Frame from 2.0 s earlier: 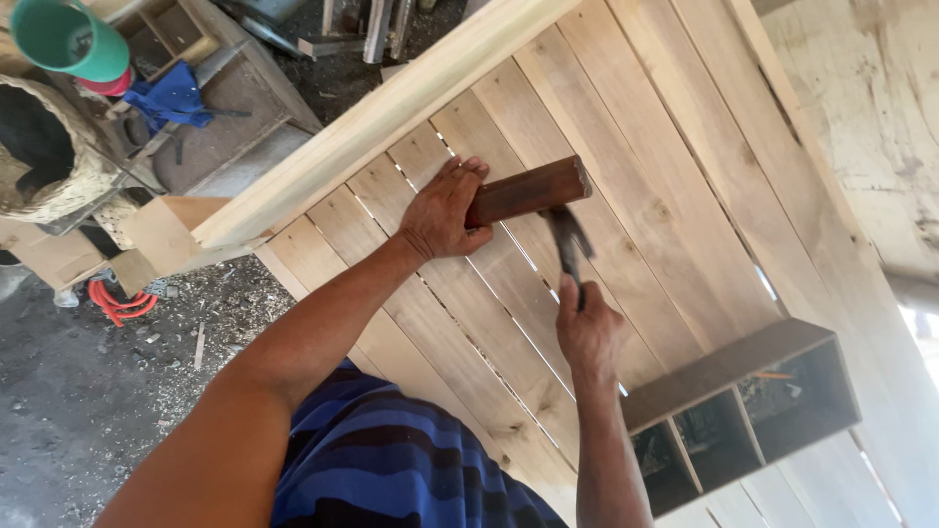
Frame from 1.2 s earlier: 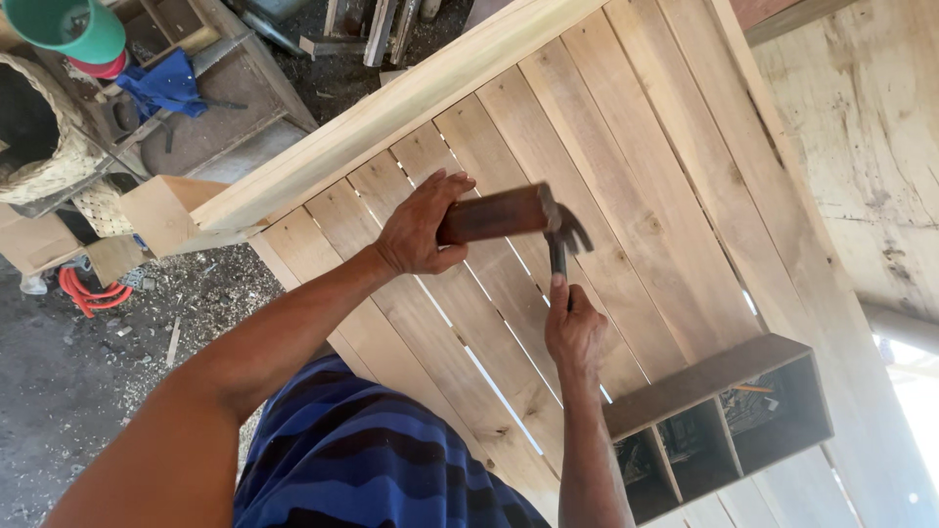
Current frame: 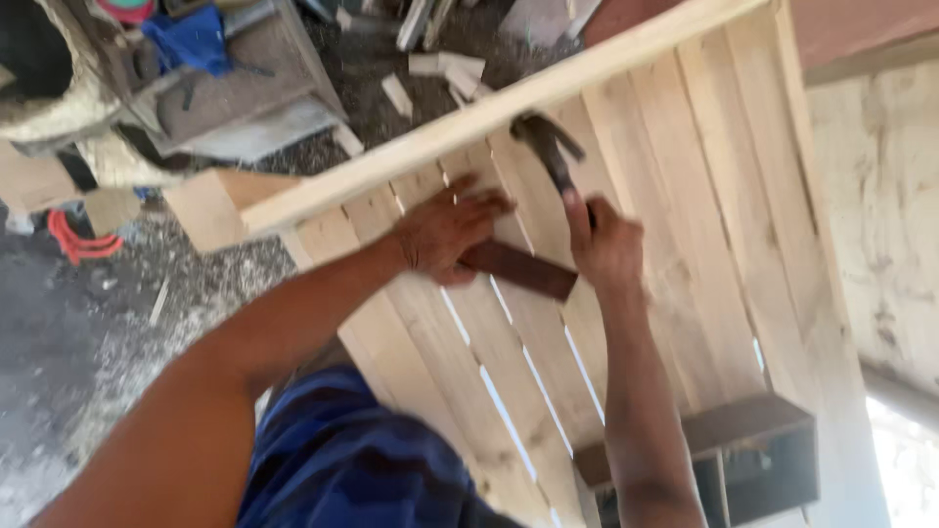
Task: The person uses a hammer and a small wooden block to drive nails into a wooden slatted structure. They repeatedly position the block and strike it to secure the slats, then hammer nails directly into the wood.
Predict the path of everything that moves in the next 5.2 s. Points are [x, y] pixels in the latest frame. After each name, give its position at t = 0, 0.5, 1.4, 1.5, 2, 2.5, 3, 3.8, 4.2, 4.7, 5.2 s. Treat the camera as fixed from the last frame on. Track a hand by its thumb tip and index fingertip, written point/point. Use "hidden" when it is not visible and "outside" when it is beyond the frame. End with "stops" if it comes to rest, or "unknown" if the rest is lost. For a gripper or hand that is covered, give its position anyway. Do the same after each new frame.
claw hammer: [558, 164] [583, 172] [603, 217] [618, 270] [511, 439] outside outside outside outside outside outside
reddish-brown wooden block: [515, 267] [514, 265] [511, 274] [512, 275] [506, 278] [499, 367] [513, 502] [516, 471] [565, 482] [519, 470] [519, 470]
three-compartment wooden nail box: [712, 469] [712, 469] [712, 469] [712, 469] [712, 469] [712, 469] [712, 469] [712, 469] [712, 469] [657, 459] [594, 302]
left hand: [468, 272]/[488, 230] [466, 274]/[482, 232] [466, 276]/[480, 233] [465, 276]/[484, 229] [468, 277]/[488, 232] [467, 369]/[485, 329] [477, 470]/[506, 443] [481, 454]/[491, 418] [548, 477]/[565, 437] [559, 491]/[561, 455] [607, 418]/[563, 398]
right hand: [575, 203]/[586, 226] [575, 203]/[586, 225] [594, 251]/[588, 288] [600, 299]/[585, 331] [487, 459]/[479, 478] outside outside outside outside outside outside

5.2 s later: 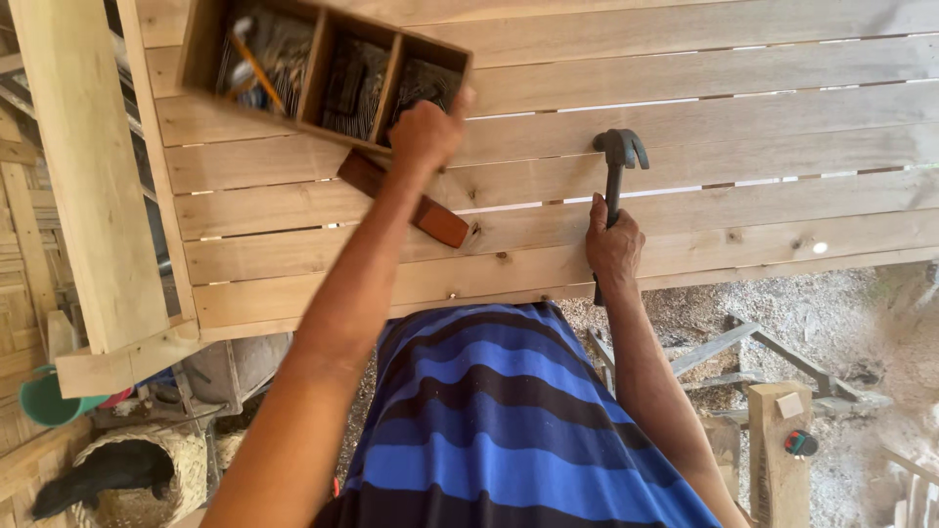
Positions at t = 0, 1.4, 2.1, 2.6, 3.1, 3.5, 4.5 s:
claw hammer: [615, 179] [611, 212] [617, 267] [611, 262] [623, 259] [610, 259] [608, 268]
three-compartment wooden nail box: [330, 76] [314, 111] stops
left hand: [462, 98]/[444, 140] [483, 126]/[481, 134] [564, 229]/[562, 223] [563, 229]/[561, 224] [563, 232]/[560, 226] [562, 229]/[560, 225] [561, 269]/[563, 266]
right hand: [596, 196]/[600, 227] [586, 238]/[594, 261] [600, 307]/[606, 325] [612, 298]/[610, 323] [620, 299]/[617, 321] [612, 299]/[612, 322] [611, 302]/[612, 328]

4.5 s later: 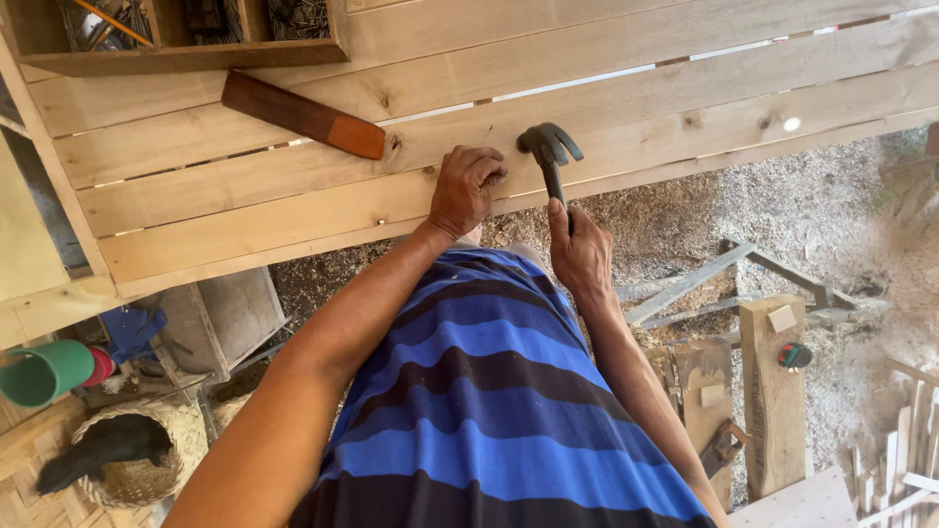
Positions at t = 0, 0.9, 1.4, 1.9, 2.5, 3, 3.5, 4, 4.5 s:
claw hammer: [549, 166] [543, 205] [515, 162] [450, 141] [456, 138] [537, 113] [551, 79] [547, 88] [532, 63]
left hand: [500, 174]/[500, 170] [500, 175]/[501, 170] [357, 43]/[351, 25] outside outside [472, 67]/[473, 60] [481, 75]/[481, 63] [481, 74]/[483, 66] [408, 9]/outside
right hand: [553, 202]/[562, 235] [551, 240]/[562, 250] [523, 202]/[540, 229] [453, 174]/[483, 208] [459, 169]/[477, 216] [532, 155]/[535, 201] [544, 126]/[551, 171] [536, 132]/[542, 161] [528, 108]/[540, 152]

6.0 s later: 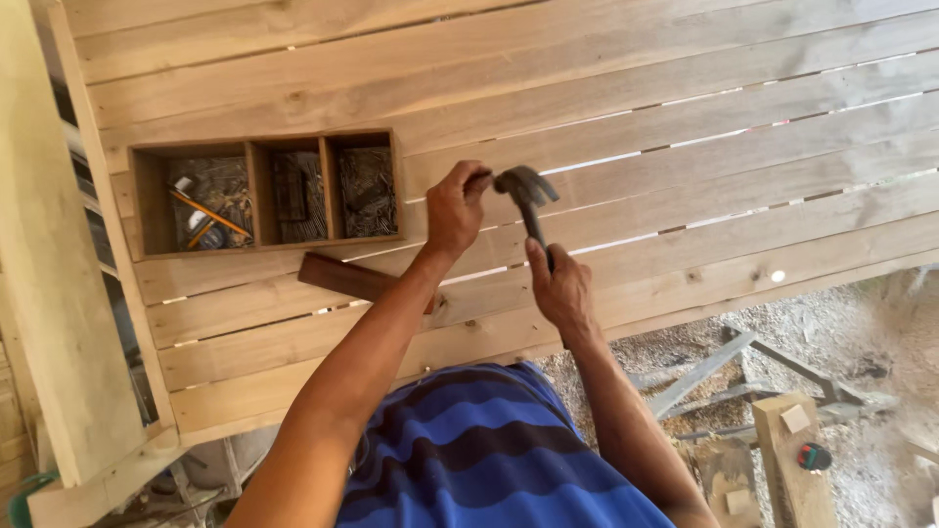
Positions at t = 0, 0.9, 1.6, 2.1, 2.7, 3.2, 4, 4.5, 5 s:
claw hammer: [528, 208] [548, 214] [544, 220] [511, 164] [522, 164] [519, 134] outside outside outside
left hand: [485, 176]/[483, 171] [506, 203]/[505, 194] [505, 202]/[508, 190] [370, 151]/[373, 163] [427, 126]/[429, 118] outside outside outside outside
right hand: [530, 243]/[542, 274] [549, 244]/[563, 269] [547, 249]/[566, 273] [518, 195]/[540, 221] [526, 187]/[547, 209] [523, 156]/[541, 184] outside outside outside/[508, 6]

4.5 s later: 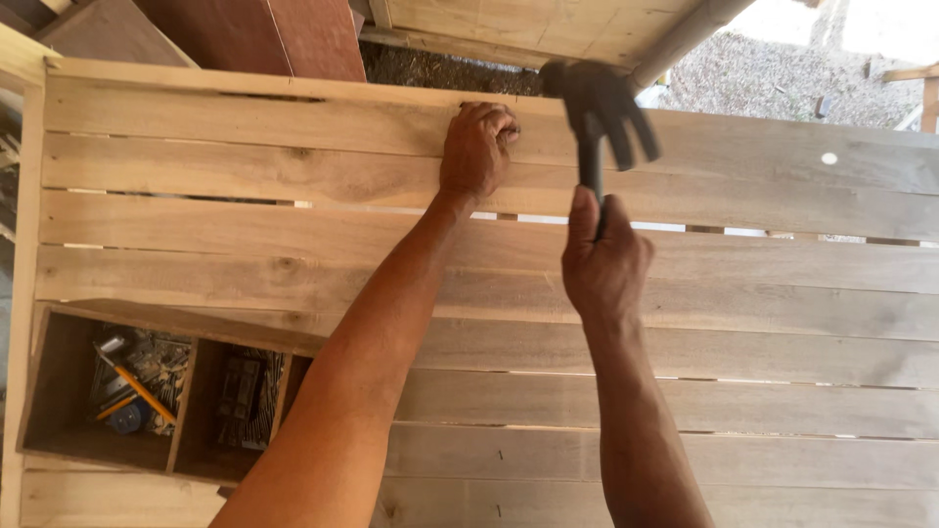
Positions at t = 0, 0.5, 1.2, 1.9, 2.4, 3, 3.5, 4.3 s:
claw hammer: [590, 136] [541, 154] [503, 311] [517, 313] [516, 308] [522, 305] [520, 302] [521, 311]
left hand: [513, 130]/[512, 131] [509, 118]/[507, 106] [324, 345]/[315, 334] [338, 385]/[340, 376] [387, 351]/[382, 350] [338, 302]/[333, 301] [343, 358]/[348, 358] [340, 380]/[334, 359]
right hand: [581, 194]/[579, 240] [549, 194]/[562, 240] [500, 346]/[514, 380] [521, 343]/[541, 366] [522, 342]/[543, 366] [528, 340]/[547, 364] [527, 337]/[548, 360] [523, 341]/[545, 367]

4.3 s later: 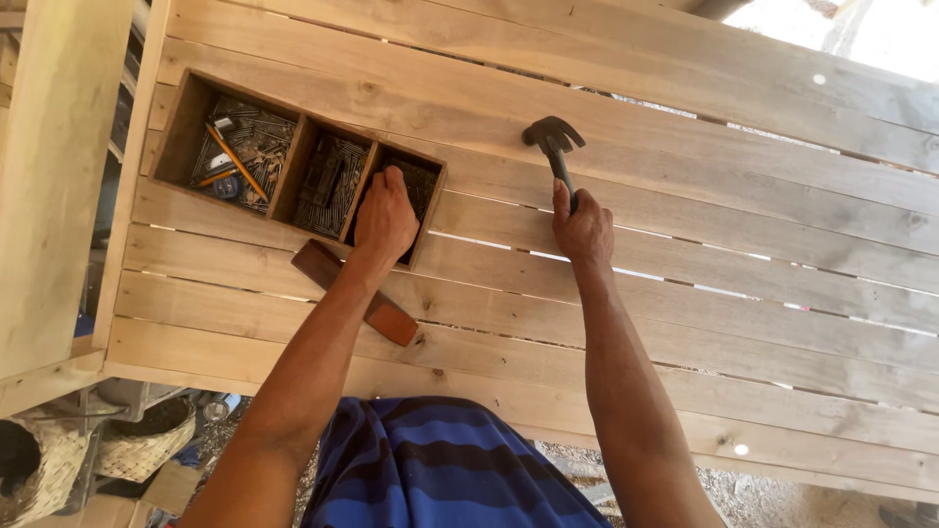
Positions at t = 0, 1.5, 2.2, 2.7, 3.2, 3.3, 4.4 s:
claw hammer: [558, 158] [614, 93] [617, 59] [578, 133] [574, 184] stops
left hand: [399, 199]/[396, 183] [562, 55]/[566, 51] [561, 53]/[565, 50] [502, 67]/[504, 57] [406, 194]/[406, 197] [405, 201]/[402, 189] [386, 177]/[385, 167]
right hand: [557, 181]/[568, 215] [614, 135]/[606, 178] [603, 94]/[601, 141] [572, 167]/[572, 213] [571, 213]/[571, 245] stops

